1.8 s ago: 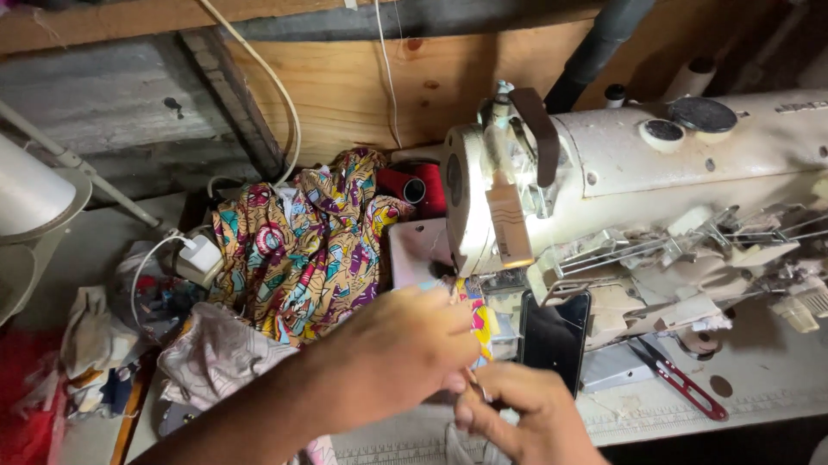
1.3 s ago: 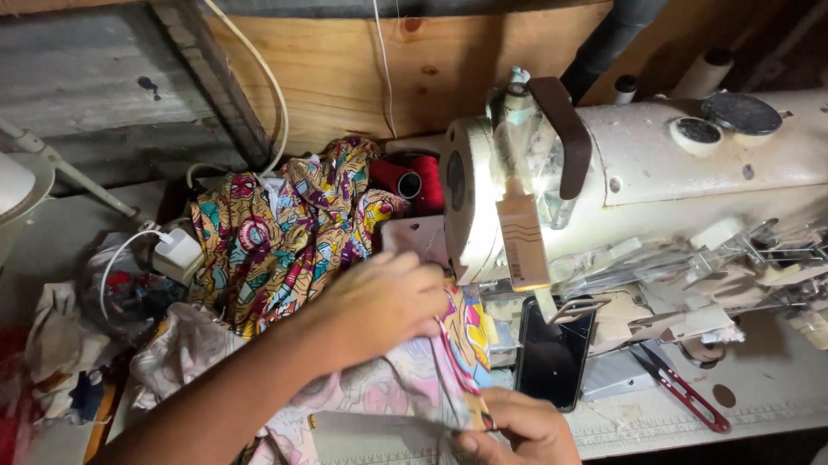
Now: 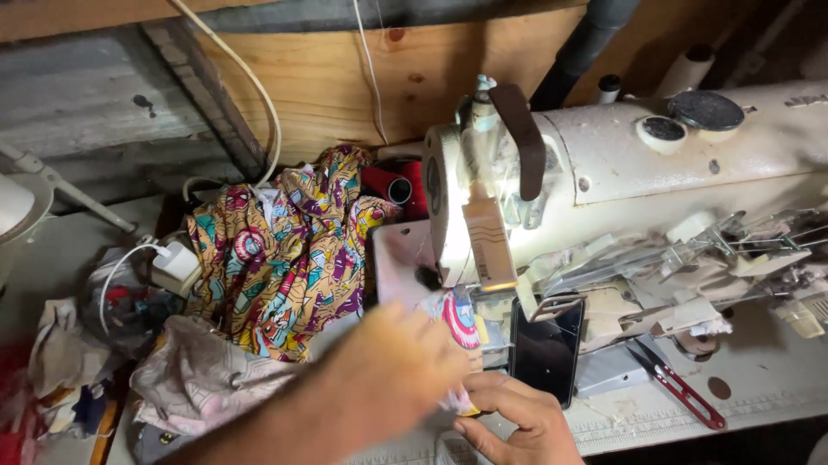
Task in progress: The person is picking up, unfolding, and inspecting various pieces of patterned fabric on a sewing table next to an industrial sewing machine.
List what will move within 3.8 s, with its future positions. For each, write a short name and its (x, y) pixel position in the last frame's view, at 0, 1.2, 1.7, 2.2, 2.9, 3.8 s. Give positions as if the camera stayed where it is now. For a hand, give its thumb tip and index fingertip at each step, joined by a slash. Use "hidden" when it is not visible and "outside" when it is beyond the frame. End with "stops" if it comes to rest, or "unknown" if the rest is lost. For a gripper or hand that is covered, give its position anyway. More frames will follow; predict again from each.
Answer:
pale pink inside-out patterned garment: (278, 381) (277, 385) (284, 374) (267, 373) (258, 402) (260, 405)
red-handled thread snips: (683, 390) (683, 390) (683, 390) (683, 390) (717, 358) (466, 383)
left hand: (444, 375)/(443, 371) (447, 324)/(425, 337) (444, 276)/(439, 281) (426, 265)/(425, 281) (439, 363)/(394, 352) (389, 371)/(390, 386)
right hand: (455, 420)/(455, 406) (467, 404)/(467, 388) unknown

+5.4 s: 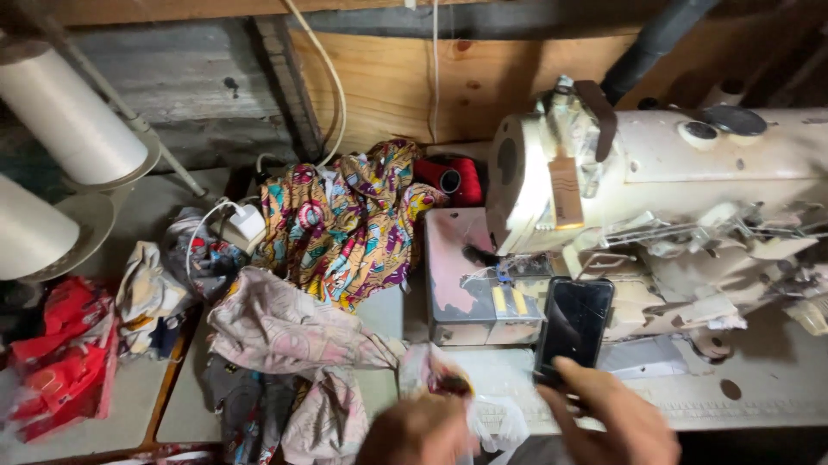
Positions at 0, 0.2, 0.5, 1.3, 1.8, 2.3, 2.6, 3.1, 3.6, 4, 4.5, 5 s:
pale pink inside-out patterned garment: hidden (321, 353) (316, 347) (377, 378) (354, 322) (339, 369) (339, 370) (341, 372) (344, 375) (330, 371) (329, 373) (338, 372)
red-handled thread snips: (569, 394) (637, 388) (709, 382) stops
right hand: (546, 387)/(564, 366) (667, 377)/(672, 370) (568, 426)/(565, 398) (503, 380)/(496, 391) (537, 377)/(528, 373) (538, 459)/(536, 445) (511, 442)/(510, 419) (536, 388)/(533, 414) (540, 400)/(537, 396) (510, 451)/(509, 448) (513, 418)/(491, 422) (525, 449)/(508, 435)

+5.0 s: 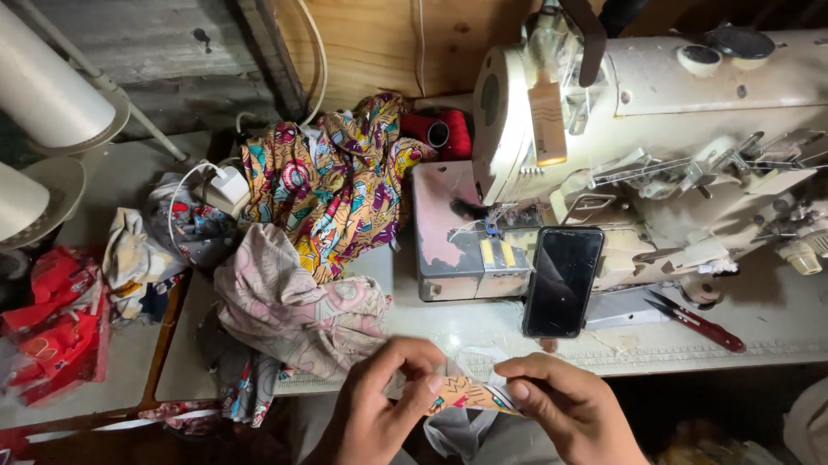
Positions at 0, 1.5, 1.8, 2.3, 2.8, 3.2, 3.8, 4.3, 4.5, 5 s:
pale pink inside-out patterned garment: (330, 325) (330, 337) (331, 304) (367, 287) (364, 285) (385, 270) (381, 268) (380, 270) (382, 267) (357, 291)
left hand: (440, 378)/(439, 373) (419, 411)/(427, 394) (457, 218)/(441, 236) (472, 197)/(480, 187) (470, 197)/(483, 176) (451, 188)/(452, 189) (446, 190)/(452, 183) (468, 215)/(465, 206) (459, 213)/(461, 209) (457, 224)/(439, 230)
right hand: (513, 389)/(497, 378) (520, 405)/(510, 384) (484, 308)/(482, 342) (497, 289)/(483, 310) (497, 302)/(486, 321) (500, 265)/(482, 304) (492, 243)/(494, 238) (497, 246)/(479, 231) (499, 252)/(486, 232) (516, 261)/(490, 258)

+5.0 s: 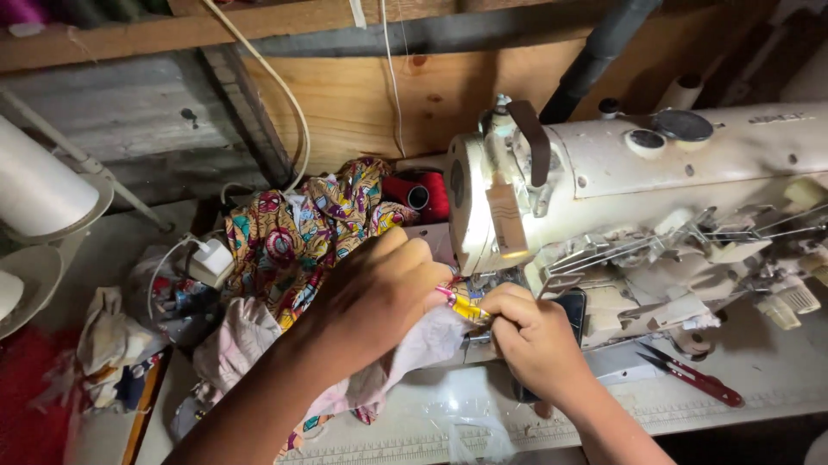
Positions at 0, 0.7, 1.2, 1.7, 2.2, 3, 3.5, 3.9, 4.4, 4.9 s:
pale pink inside-out patterned garment: (343, 368) (291, 363) (350, 364) (302, 350) (308, 351) (311, 348) (313, 348) (318, 357) (316, 357) (296, 350)
left hand: (442, 295)/(423, 302) (467, 388)/(452, 373) (446, 325)/(454, 307) (453, 336)/(447, 340) (464, 357)/(463, 362) (458, 336)/(450, 343) (456, 328)/(445, 342) (455, 280)/(451, 287) (453, 279)/(450, 290) (450, 254)/(422, 215)
right hand: (505, 322)/(479, 321) (468, 421)/(470, 417) (471, 409)/(468, 401) (466, 394)/(471, 381) (468, 393)/(469, 383) (471, 392)/(477, 379) (474, 378)/(478, 369) (666, 360)/(670, 353) unknown

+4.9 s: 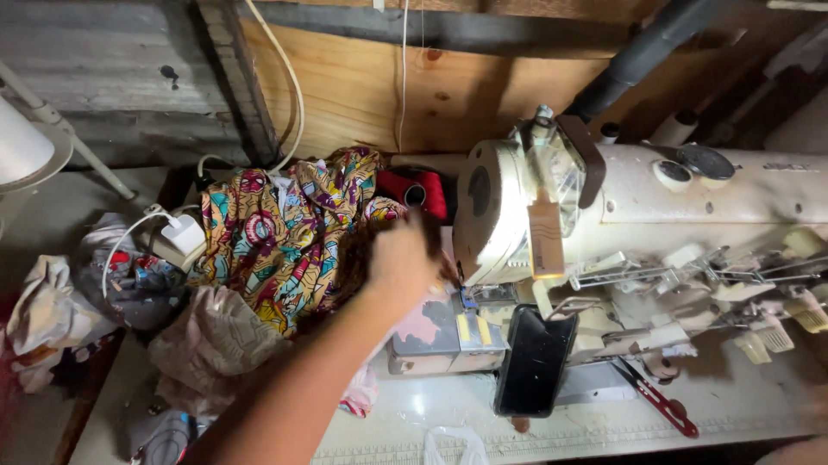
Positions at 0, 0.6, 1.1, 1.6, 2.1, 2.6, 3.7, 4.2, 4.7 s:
pale pink inside-out patterned garment: (265, 349) (254, 373) (273, 362) (273, 370) (273, 394) (276, 398) (287, 386) (290, 403) (289, 392)
red-handled thread snips: (660, 400) (647, 378) (458, 341) (468, 378) (494, 402) (465, 442) (513, 401) (506, 414) (468, 444)
left hand: (439, 261)/(413, 217) (435, 347)/(396, 321) (401, 339)/(393, 358) (405, 370)/(397, 385) (454, 416)/(449, 410) (395, 401)/(402, 415) (425, 428)/(430, 407) (442, 415)/(439, 421) (416, 404)/(419, 419)
right hand: (764, 371)/(762, 362) (654, 383)/(651, 365) (453, 352)/(462, 318) (420, 391)/(439, 340) (442, 403)/(464, 402) (441, 443)/(449, 413) (474, 395)/(481, 413) (472, 415)/(486, 358) (445, 439)/(459, 403)

